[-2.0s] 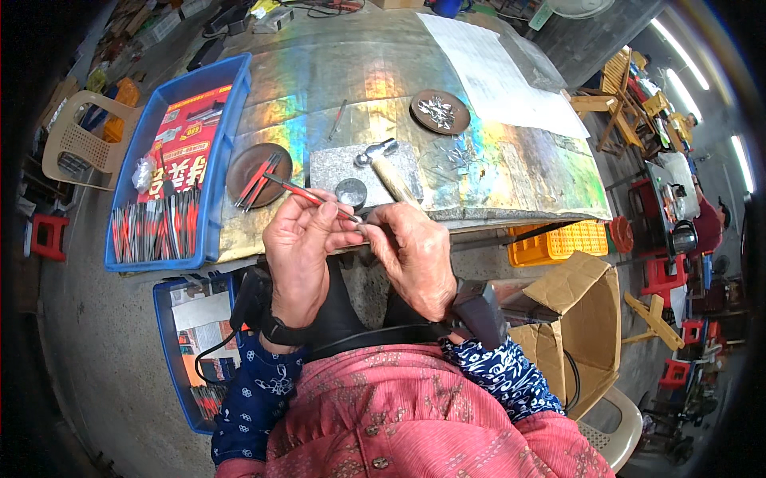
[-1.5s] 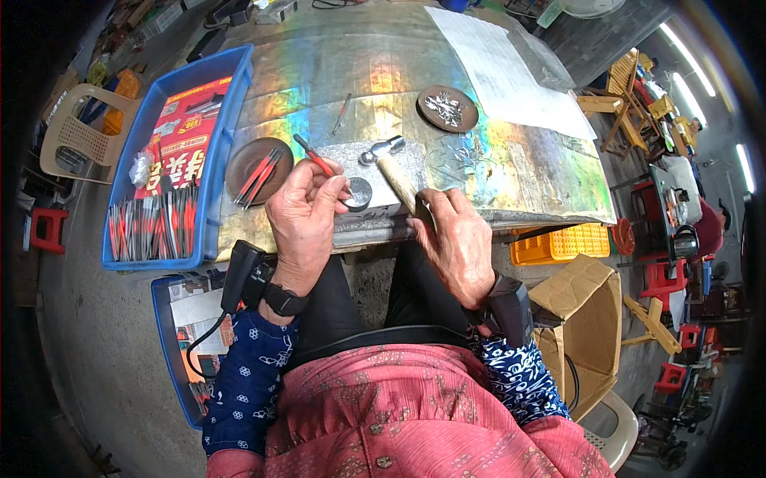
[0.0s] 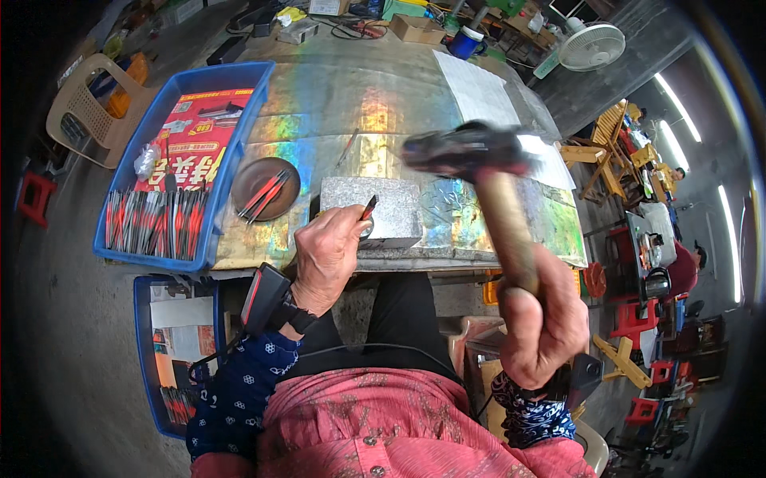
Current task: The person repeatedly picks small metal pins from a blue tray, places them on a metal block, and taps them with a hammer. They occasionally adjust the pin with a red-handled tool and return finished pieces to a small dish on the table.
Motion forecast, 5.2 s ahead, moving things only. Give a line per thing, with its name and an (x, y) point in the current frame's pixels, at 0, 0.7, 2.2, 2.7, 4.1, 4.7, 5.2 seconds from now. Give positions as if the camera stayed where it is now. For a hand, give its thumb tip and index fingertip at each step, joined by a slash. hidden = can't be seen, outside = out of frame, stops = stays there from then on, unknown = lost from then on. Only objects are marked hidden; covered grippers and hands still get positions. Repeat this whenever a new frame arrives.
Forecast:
ball-peen hammer with wooden handle: (503, 215) (427, 219) (398, 217) (396, 215) (406, 226) stops
slim red-handled metal tool: (366, 212) (365, 211) (267, 189) (266, 189) hidden hidden hidden
slim red-handled metal tool: hidden hidden hidden hidden hidden (190, 176) (321, 201)
left hand: (363, 223)/(361, 212) (363, 221)/(360, 211) (259, 210)/(259, 211) (247, 215)/(249, 208) (158, 221)/(152, 220) (211, 199)/(206, 182) (332, 209)/(329, 204)
right hand: (504, 282)/(518, 248) (452, 269)/(456, 253) (408, 253)/(419, 224) (410, 254)/(422, 222) (463, 239)/(465, 233) (455, 227)/(458, 227) (458, 234)/(464, 227)

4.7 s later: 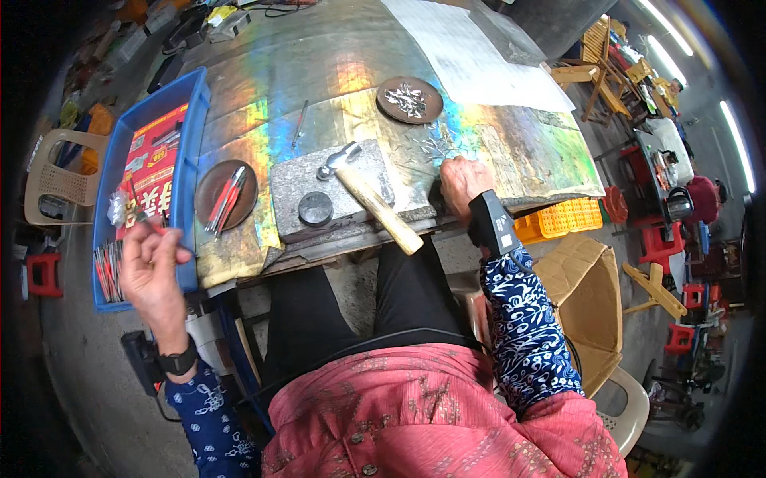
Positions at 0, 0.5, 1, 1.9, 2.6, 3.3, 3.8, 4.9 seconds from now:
ball-peen hammer with wooden handle: (371, 198) (371, 198) (371, 198) (371, 198) (371, 198) (361, 189) (362, 187) (355, 171)
slim red-handled metal tool: (142, 216) (273, 194) (270, 195) (278, 232) (272, 233) (279, 183) (296, 184) (317, 183)
left hand: (168, 230)/(159, 216) (287, 199)/(282, 194) (293, 207)/(284, 189) (294, 241)/(297, 218) (294, 240)/(299, 226) (299, 196)/(300, 188) (304, 193)/(306, 191) (314, 195)/(311, 183)
right hand: (444, 177)/(448, 177) (444, 186)/(449, 177) (393, 224)/(388, 212) (350, 261)/(346, 253) (333, 254)/(340, 249) (391, 229)/(391, 193) (388, 228)/(388, 191) (408, 224)/(406, 184)

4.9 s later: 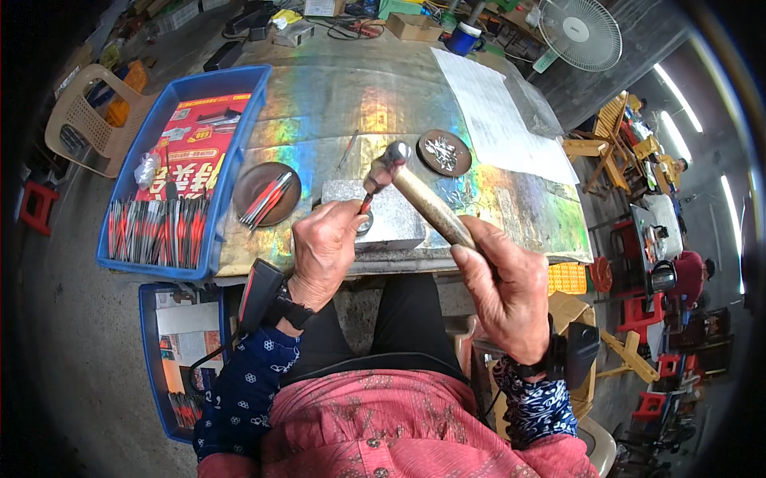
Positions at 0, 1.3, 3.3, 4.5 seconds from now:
ball-peen hammer with wooden handle: (429, 206) (426, 221) (396, 223) (396, 223)
slim red-handled metal tool: (365, 207) (282, 190) hidden hidden
left hand: (360, 216)/(360, 205) (303, 201)/(311, 195) (190, 235)/(181, 231) (188, 239)/(181, 233)
right hand: (455, 254)/(460, 224) (443, 252)/(452, 232) (417, 251)/(426, 227) (416, 252)/(425, 226)

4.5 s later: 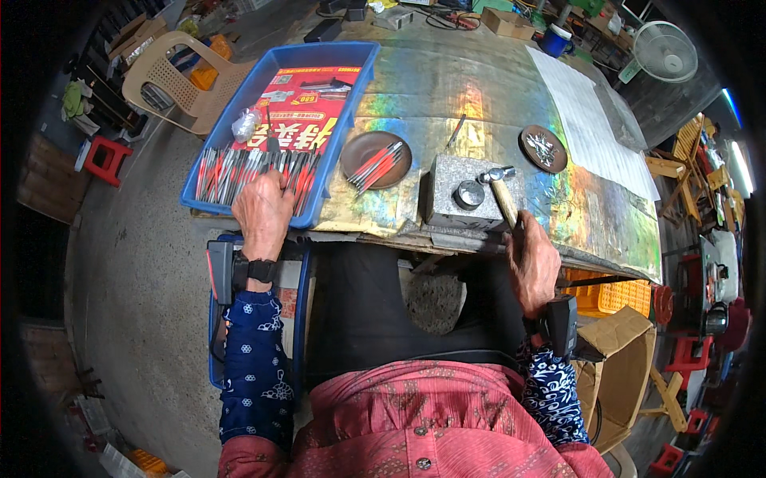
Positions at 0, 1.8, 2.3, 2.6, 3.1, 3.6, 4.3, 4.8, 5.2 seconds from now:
left hand: (286, 192)/(279, 185) (285, 184)/(278, 180) (285, 183)/(277, 180) (287, 181)/(279, 177) (291, 177)/(280, 172) (292, 174)/(282, 168) stops
right hand: (512, 237)/(523, 214) (504, 232)/(518, 213) (501, 231)/(516, 210) (500, 228)/(516, 208) (503, 224)/(518, 204) stops

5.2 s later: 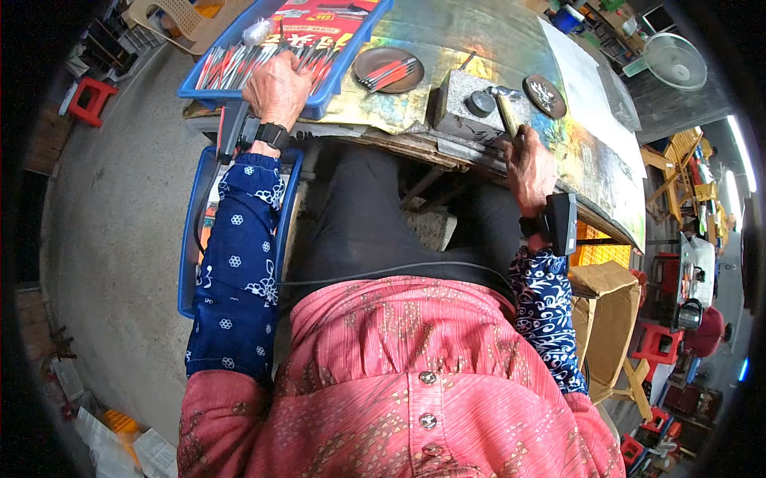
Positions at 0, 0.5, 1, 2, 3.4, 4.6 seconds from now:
left hand: (304, 71)/(295, 65) (308, 66)/(301, 63) (309, 65)/(301, 61) (309, 64)/(302, 59) (302, 63)/(296, 56) (385, 62)/(384, 60)
right hand: (508, 143)/(520, 137) (508, 141)/(519, 130) (506, 140)/(516, 129) (507, 138)/(518, 121) (504, 145)/(517, 126) (537, 152)/(537, 145)

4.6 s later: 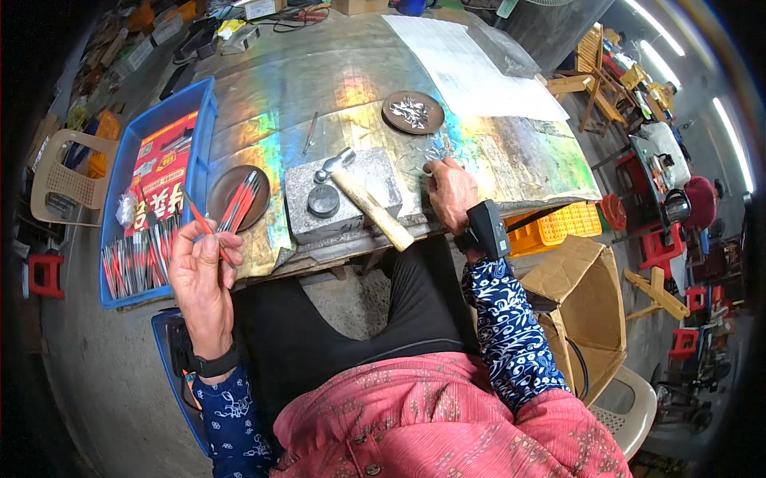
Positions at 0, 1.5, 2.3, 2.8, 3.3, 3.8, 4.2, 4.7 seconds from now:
slim red-handled metal tool: (205, 226) (258, 217) (267, 232) (269, 236) (266, 238) (272, 235) stops
left hand: (210, 233)/(212, 223) (275, 234)/(277, 224) (282, 242)/(281, 228) (282, 246)/(283, 231) (280, 247)/(280, 233) (283, 246)/(285, 231) (287, 246)/(290, 232) (290, 244)/(289, 227)
right hand: (431, 180)/(430, 171) (425, 176)/(423, 169) (340, 262)/(325, 237) (335, 265)/(332, 250) (336, 254)/(323, 239) (338, 255)/(335, 252) stops

